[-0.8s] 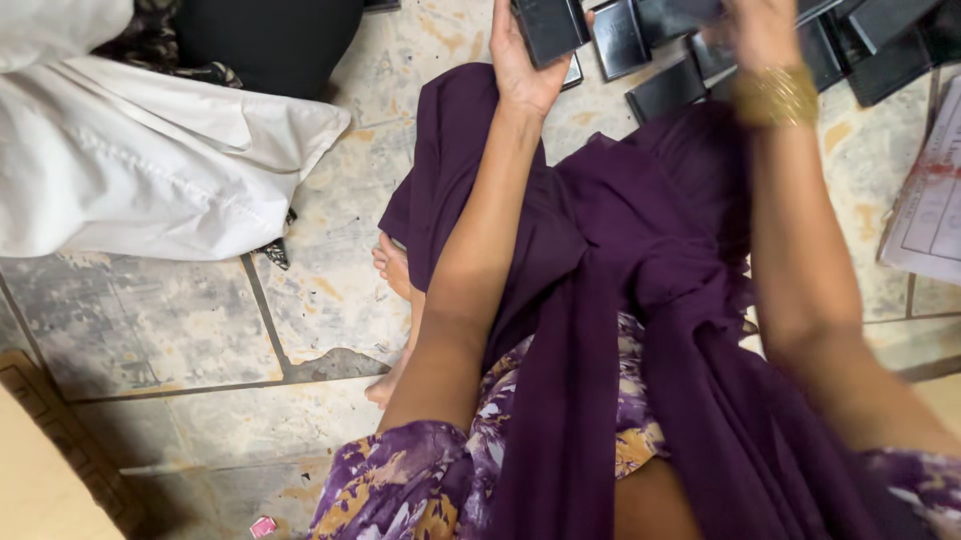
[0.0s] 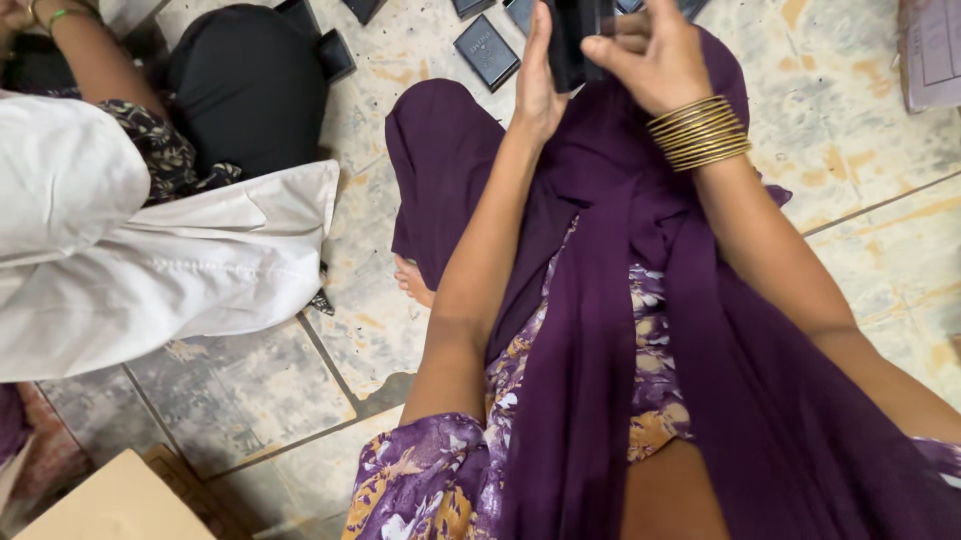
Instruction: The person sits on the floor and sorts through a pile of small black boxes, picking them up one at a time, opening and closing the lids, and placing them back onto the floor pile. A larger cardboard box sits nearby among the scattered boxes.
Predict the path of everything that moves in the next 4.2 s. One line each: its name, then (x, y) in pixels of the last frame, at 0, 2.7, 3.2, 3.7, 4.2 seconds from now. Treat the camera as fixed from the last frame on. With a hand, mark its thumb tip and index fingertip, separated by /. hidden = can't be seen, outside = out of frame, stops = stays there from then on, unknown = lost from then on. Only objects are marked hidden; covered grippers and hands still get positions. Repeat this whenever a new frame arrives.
black plastic box half: hidden (507, 5) (559, 4) (561, 35) (574, 37)
black plastic box lid: hidden outside (688, 35) (587, 28) (584, 27)
left hand: (536, 4)/outside outside outside (551, 24)/outside (536, 34)/outside
right hand: (597, 47)/outside outside (680, 81)/(720, 22) (596, 65)/outside (591, 63)/outside

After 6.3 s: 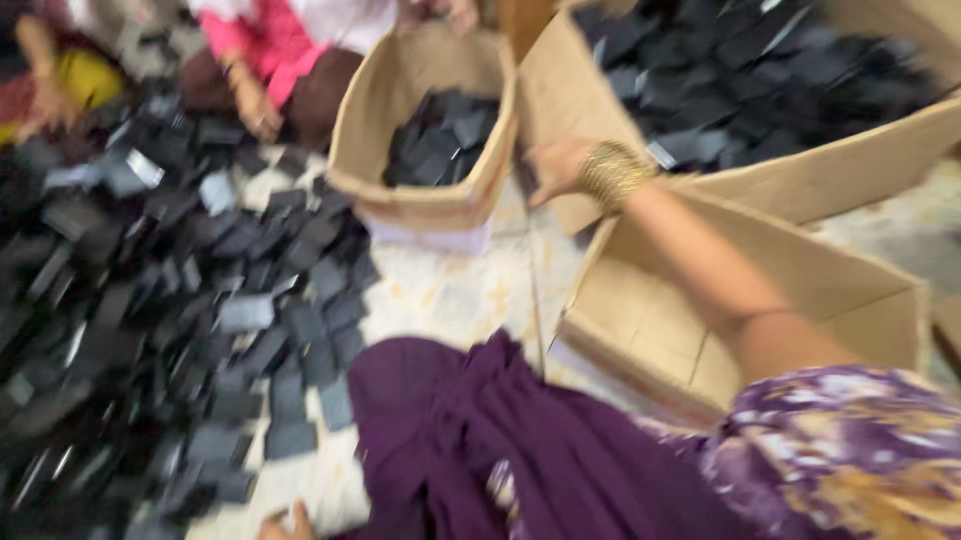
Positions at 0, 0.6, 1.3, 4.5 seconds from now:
small cardboard box of black cases: (426, 135) (420, 204) hidden hidden
left hand: (291, 495)/(272, 511) outside outside (272, 471)/(244, 471)
right hand: (538, 208)/(535, 161) (439, 214)/(449, 189) (585, 347)/(594, 306) (361, 335)/(346, 328)

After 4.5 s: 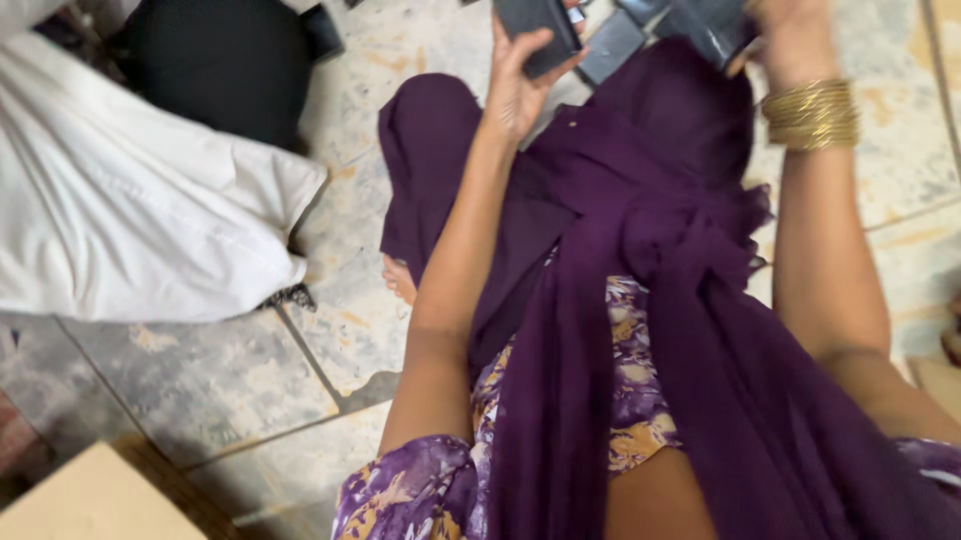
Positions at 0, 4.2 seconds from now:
left hand: (542, 30)/outside (526, 82)/(485, 42)
right hand: (745, 19)/outside outside/(631, 21)

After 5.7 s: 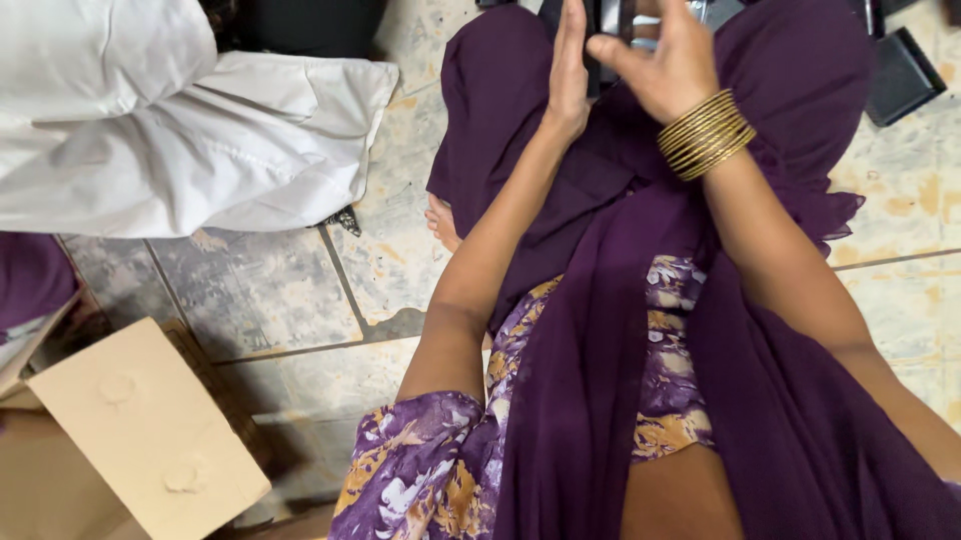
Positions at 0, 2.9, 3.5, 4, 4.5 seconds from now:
black plastic box half: hidden (591, 25) (623, 41) stops
black plastic box lid: hidden hidden (664, 24) (644, 33) (643, 39)
left hand: outside outside (600, 5)/outside stops

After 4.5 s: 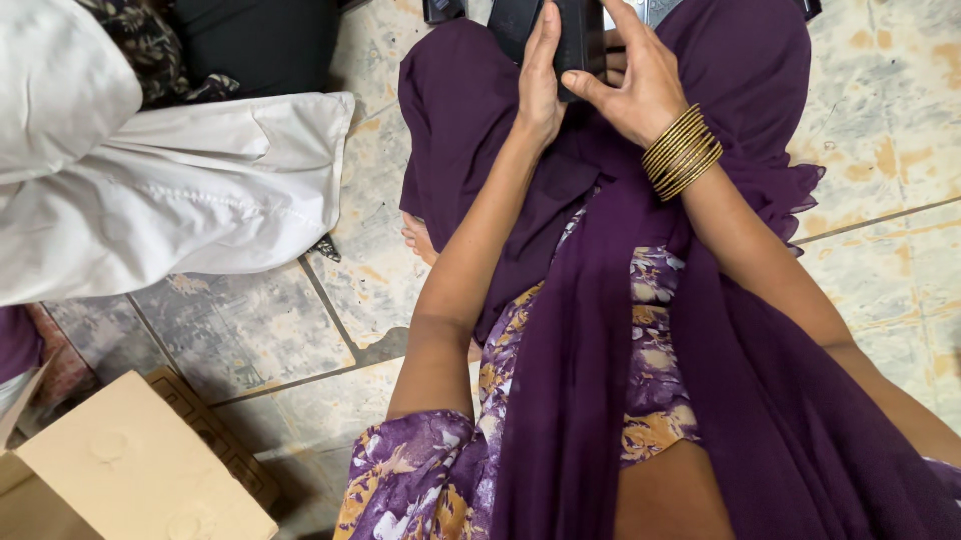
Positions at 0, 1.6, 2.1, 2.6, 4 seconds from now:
black plastic box half: hidden (515, 2) (500, 13) (532, 13) (570, 57)
left hand: (545, 13)/outside (514, 7)/(544, 15) outside outside (553, 2)/(561, 22)

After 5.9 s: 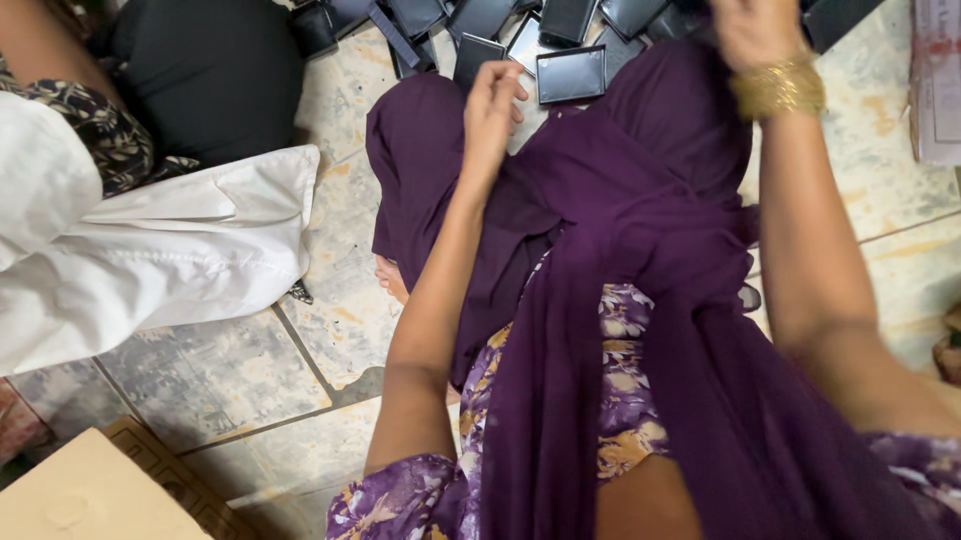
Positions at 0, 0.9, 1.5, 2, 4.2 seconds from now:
black plastic box half: hidden (584, 72) (554, 97) (547, 98) hidden
black plastic box lid: hidden (619, 69) (575, 91) (567, 93) hidden
left hand: (512, 70)/(522, 67) (579, 68)/(572, 37) (531, 82)/(544, 34) (525, 89)/(539, 37) (486, 43)/(503, 37)

